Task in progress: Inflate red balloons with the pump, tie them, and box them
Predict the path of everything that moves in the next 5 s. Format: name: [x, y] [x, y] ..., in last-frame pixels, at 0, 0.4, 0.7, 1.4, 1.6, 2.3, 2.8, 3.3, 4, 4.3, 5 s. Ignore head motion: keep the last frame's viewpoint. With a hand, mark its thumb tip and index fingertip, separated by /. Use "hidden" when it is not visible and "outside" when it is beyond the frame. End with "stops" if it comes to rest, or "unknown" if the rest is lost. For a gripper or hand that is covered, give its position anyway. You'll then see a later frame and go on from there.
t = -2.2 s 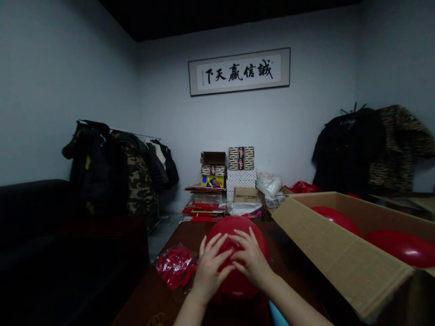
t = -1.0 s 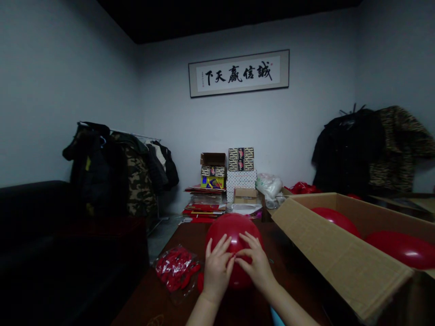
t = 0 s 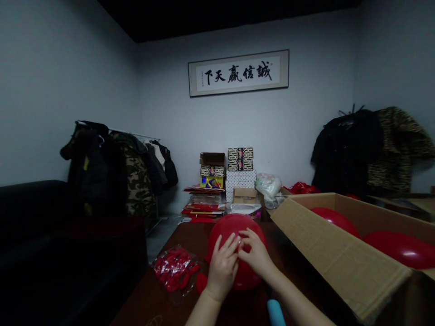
inflated red balloon: [237, 251] [231, 254] [223, 254] [233, 256] [235, 257] [228, 258] [228, 260] [230, 262] [240, 261] [241, 259] [247, 258]
left hand: [235, 258]/[245, 251] [233, 256]/[240, 256] [235, 257]/[242, 256] [239, 260]/[244, 262] [239, 260]/[245, 262] [237, 260]/[243, 260] [237, 260]/[245, 260] [237, 260]/[244, 259] [233, 258]/[237, 257] [231, 256]/[237, 254] [227, 258]/[232, 258]
right hand: [241, 250]/[240, 251] [241, 256]/[240, 259] [240, 257]/[242, 256] [248, 240]/[248, 247] [247, 241]/[246, 248] [241, 251]/[240, 244] [247, 242]/[244, 235] [245, 244]/[242, 243] [242, 264]/[237, 252] [238, 261]/[234, 251] [236, 258]/[233, 255]

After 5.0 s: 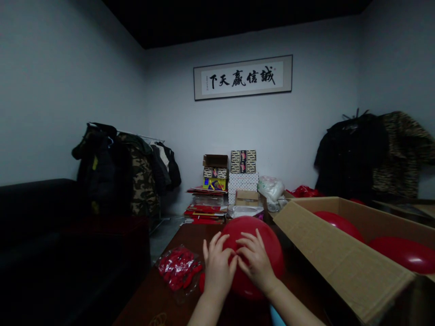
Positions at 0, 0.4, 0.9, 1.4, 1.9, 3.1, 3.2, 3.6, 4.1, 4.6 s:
inflated red balloon: [251, 257] [249, 249] [241, 263] [230, 269] [230, 266] [245, 237] [248, 237] [249, 248] [247, 254] [249, 267]
left hand: [232, 257]/[236, 257] [229, 256]/[234, 258] [226, 257]/[230, 258] [229, 257]/[232, 259] [231, 259]/[236, 253] [233, 258]/[239, 254] [233, 258]/[240, 255] [235, 261]/[242, 258] [235, 264]/[243, 263] [235, 269]/[242, 267]
right hand: [240, 257]/[237, 255] [239, 258]/[235, 256] [239, 258]/[236, 255] [241, 257]/[241, 255] [242, 256]/[238, 253] [247, 256]/[242, 250] [247, 256]/[242, 250] [249, 255]/[245, 253] [248, 259]/[242, 256] [249, 262]/[244, 259]

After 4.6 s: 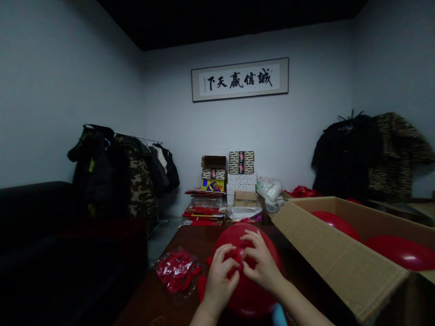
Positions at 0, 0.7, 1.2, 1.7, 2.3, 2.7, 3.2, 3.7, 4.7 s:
inflated red balloon: [247, 268] [240, 260] [245, 235] [296, 192] [361, 199] [360, 206] [375, 216] [367, 214] [371, 216]
left hand: [233, 270]/[240, 269] [234, 270]/[240, 268] [247, 259]/[256, 258] [294, 240]/[305, 240] [377, 238]/[388, 239] [385, 242]/[397, 244] [400, 251]/[404, 249] [372, 237]/[375, 228] [266, 318]/[271, 306]
right hand: [247, 264]/[242, 260] [245, 266]/[238, 258] [260, 252]/[254, 248] [307, 230]/[297, 218] [386, 225]/[373, 206] [398, 230]/[385, 209] [427, 245]/[401, 219] [419, 237]/[406, 216] [293, 300]/[286, 280]

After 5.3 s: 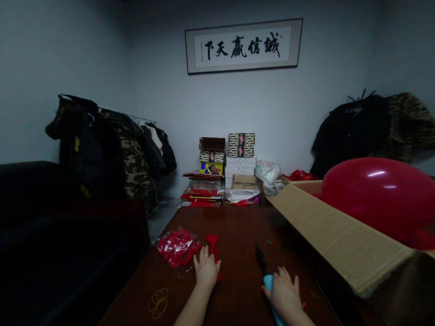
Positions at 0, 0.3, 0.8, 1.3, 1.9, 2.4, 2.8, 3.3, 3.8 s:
blue hand pump with black nozzle: [270, 286] [266, 290] [270, 299] [273, 313] outside [266, 318] [258, 304] [259, 312] [261, 314]
uninflated red balloon: [219, 275] [227, 263] [241, 256] [236, 262] [239, 262] [241, 258] [236, 253] [236, 257] [236, 259]
left hand: [218, 262]/[215, 257] [222, 266]/[227, 265] [234, 264]/[242, 265] [234, 280]/[233, 278] [231, 261]/[233, 265] [240, 258]/[242, 259] [236, 253]/[240, 253] [238, 259]/[239, 261] [236, 259]/[241, 261]
right hand: [266, 285]/[273, 277] [266, 296]/[270, 279] [269, 309]/[274, 292] outside/[275, 305] outside outside/[268, 316] [259, 311]/[261, 294] [261, 323]/[264, 300] outside/[264, 305]

